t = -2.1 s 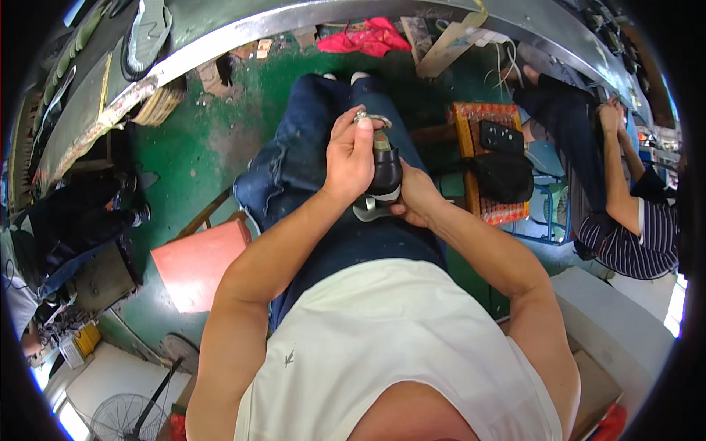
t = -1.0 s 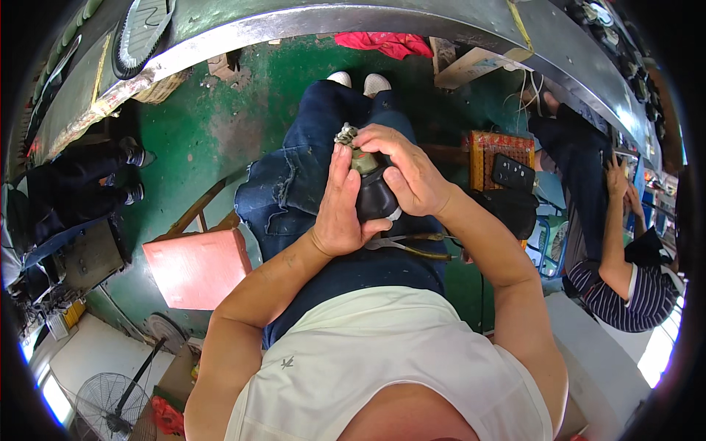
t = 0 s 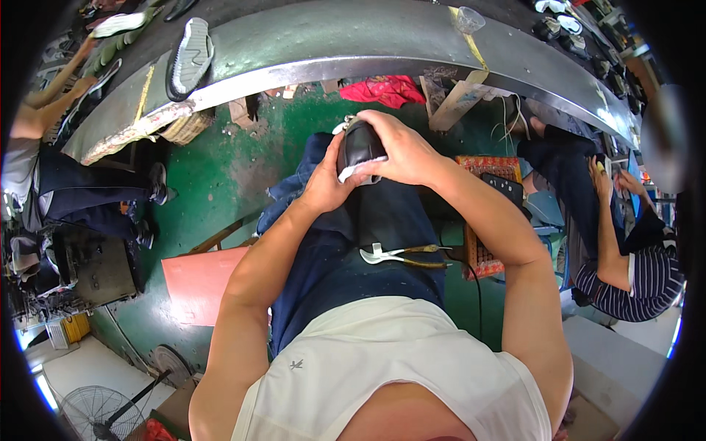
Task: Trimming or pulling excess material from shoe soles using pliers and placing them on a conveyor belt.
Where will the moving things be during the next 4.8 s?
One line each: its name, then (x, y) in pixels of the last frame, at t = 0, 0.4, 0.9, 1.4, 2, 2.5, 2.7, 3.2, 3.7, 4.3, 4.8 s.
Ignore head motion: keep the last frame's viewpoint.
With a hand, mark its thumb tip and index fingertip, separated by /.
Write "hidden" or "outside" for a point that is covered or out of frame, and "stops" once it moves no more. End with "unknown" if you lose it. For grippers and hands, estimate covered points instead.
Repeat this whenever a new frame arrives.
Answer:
black loafer on green last with red dot: (361, 149) (361, 184) (372, 210) (374, 211) (369, 203) (371, 208) (369, 206) (369, 185) (366, 209) (369, 209) (377, 208)
metal lasting pliers: (402, 256) (402, 253) (427, 236) (388, 216) (394, 200) (388, 185) (387, 185) (415, 199) (426, 198) (399, 206) (401, 195)
left hand: (365, 182)/(341, 135) (369, 166)/(367, 160) (353, 220)/(370, 202) (355, 211)/(360, 199) (355, 201)/(353, 178) (367, 227)/(369, 199) (355, 217)/(345, 203) (342, 230)/(338, 182) (385, 186)/(370, 157) (354, 197)/(352, 201) (366, 188)/(363, 193)
right hand: (363, 171)/(365, 117) (416, 274)/(418, 251) (431, 264)/(424, 254) (414, 231)/(413, 218) (406, 221)/(407, 211) (395, 196)/(406, 199) (391, 205)/(401, 211) (415, 211)/(412, 220) (422, 215)/(424, 219) (409, 229)/(418, 227) (413, 217)/(423, 220)

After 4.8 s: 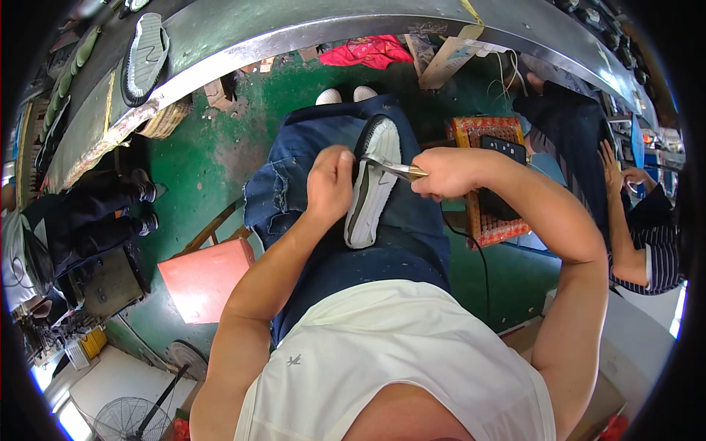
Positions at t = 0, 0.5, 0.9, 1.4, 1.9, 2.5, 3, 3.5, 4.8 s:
metal lasting pliers: (397, 169) (392, 177) (387, 179) (416, 153) (417, 166) (408, 181) (439, 171) (418, 160) (385, 195)
left hand: (358, 161)/(355, 166) (363, 150)/(364, 147) (367, 145)/(370, 146) (375, 151)/(373, 154) (377, 153)/(377, 153) (381, 154)/(376, 150) (391, 154)/(383, 158) (392, 158)/(382, 157) (384, 159)/(368, 160)
right hand: (412, 192)/(423, 194) (399, 193)/(407, 192) (380, 190)/(381, 201) (419, 158)/(415, 171) (431, 176)/(419, 185) (408, 184)/(417, 181) (446, 173)/(446, 191) (424, 175)/(437, 178) (421, 211)/(423, 205)

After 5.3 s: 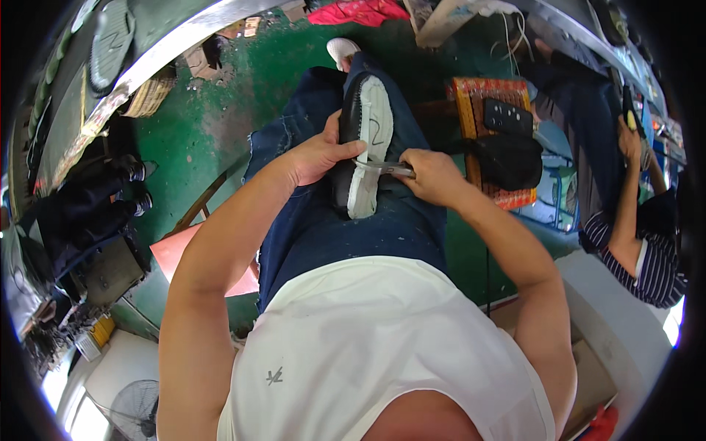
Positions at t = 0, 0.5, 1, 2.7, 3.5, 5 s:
black loafer on green last with red dot: (364, 146) (375, 143) (367, 145) outside outside hidden
metal lasting pliers: (390, 169) (410, 189) (382, 133) (373, 93) stops
left hand: (369, 144)/(356, 113) (374, 151)/(351, 111) (362, 178)/(332, 133) (228, 8)/outside outside unknown
right hand: (399, 177)/(405, 165) (412, 209)/(423, 215) (391, 149)/(402, 151) (345, 41)/outside outside outside

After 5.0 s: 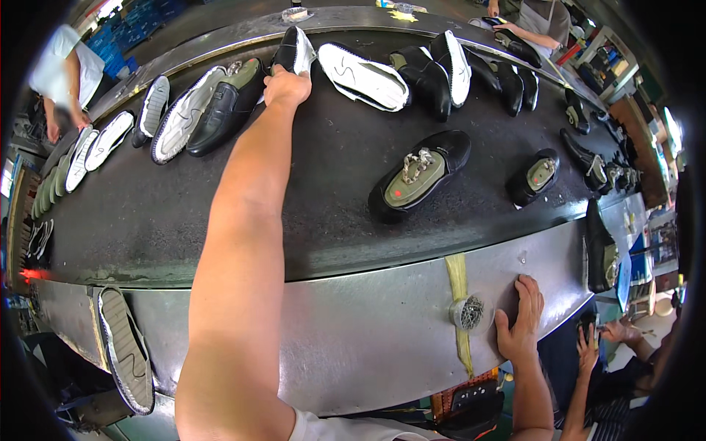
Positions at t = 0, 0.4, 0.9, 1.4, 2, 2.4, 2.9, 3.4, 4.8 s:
metal lasting pliers: (359, 438) (359, 438) (359, 438) (359, 438) (359, 438) (359, 438) (359, 438) (359, 438) outside
black loafer on last with chain: (293, 53) (249, 111) (238, 332) (238, 332) (238, 332) (238, 332) (238, 332) (238, 332) (189, 330)
black loafer with white underside: (188, 114) (188, 114) (188, 114) (189, 106) (169, 342) stops
black loafer with loose white lining: (364, 77) (364, 77) (364, 77) (376, 76) (369, 190) (325, 349) (334, 337) stops
black loafer with white underside: (226, 107) (226, 107) (226, 107) (226, 107) (226, 107) (226, 107) (221, 99) (97, 184) (95, 340)
left hand: (306, 72)/(274, 69) (216, 124)/(233, 136) (187, 330)/(181, 309) (176, 125)/(169, 142) (171, 413)/(139, 389) (215, 196)/(197, 160) (202, 94)/(220, 110) (63, 207)/(90, 198) (206, 360)/(133, 319)
right hand: (501, 314)/(519, 284) (509, 297)/(521, 273) (392, 75)/(406, 63) (400, 71)/(411, 77) (436, 189)/(434, 203) (364, 397)/(373, 385) (357, 408)/(379, 367) (366, 382)/(382, 355) outside

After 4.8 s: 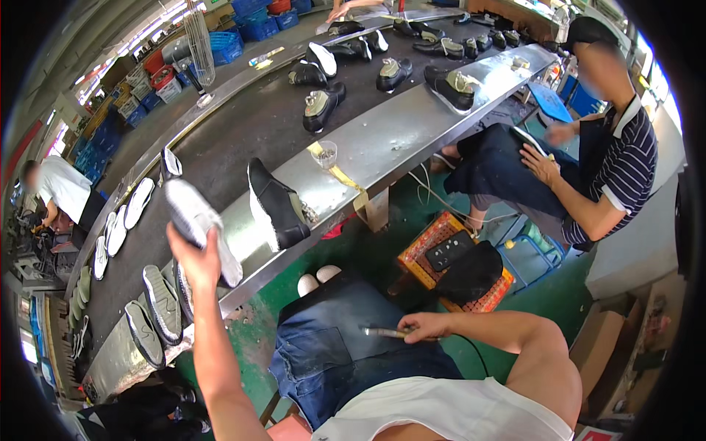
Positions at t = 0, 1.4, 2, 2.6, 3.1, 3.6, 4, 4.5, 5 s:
metal lasting pliers: (388, 332) (375, 331) (389, 323) (391, 317) (369, 327) (400, 312) (404, 308) (410, 309) (409, 318)
black loafer on last with chain: (203, 229) (370, 335) (372, 333) (368, 335) (369, 335) (362, 334) (353, 337) (332, 338) (374, 344)
left hand: (212, 230)/(172, 222) (354, 343)/(346, 330) (371, 343)/(343, 327) (365, 340)/(357, 319) (366, 341)/(338, 332) (348, 310)/(343, 315) (349, 352)/(331, 333) (317, 361)/(295, 345) (372, 367)/(355, 344)
right hand: (403, 344)/(396, 335) (398, 332)/(400, 321) (407, 329)/(406, 325) (409, 327)/(416, 323) (380, 333)/(392, 324) (404, 316)/(409, 325) (408, 308)/(410, 322) (412, 307)/(414, 320) (414, 329)/(411, 322)

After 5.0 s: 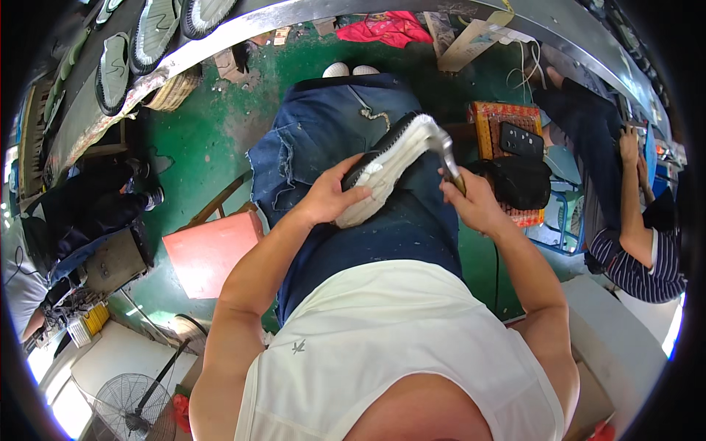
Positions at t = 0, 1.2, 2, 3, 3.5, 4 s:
metal lasting pliers: (450, 165) (401, 175) (440, 162) (432, 157) (431, 157) (439, 152)
black loafer on last with chain: (385, 169) (390, 173) (343, 145) outside stops
black loafer with loose white lining: outside outside outside outside outside (374, 160)
left hand: (370, 193)/(364, 155) (373, 174)/(365, 159) (318, 174)/(321, 149) outside outside (379, 173)/(346, 141)
right hand: (445, 182)/(444, 173) (410, 189)/(415, 184) (440, 176)/(435, 182) (437, 164)/(428, 179) (437, 164)/(426, 178) (439, 160)/(432, 168)

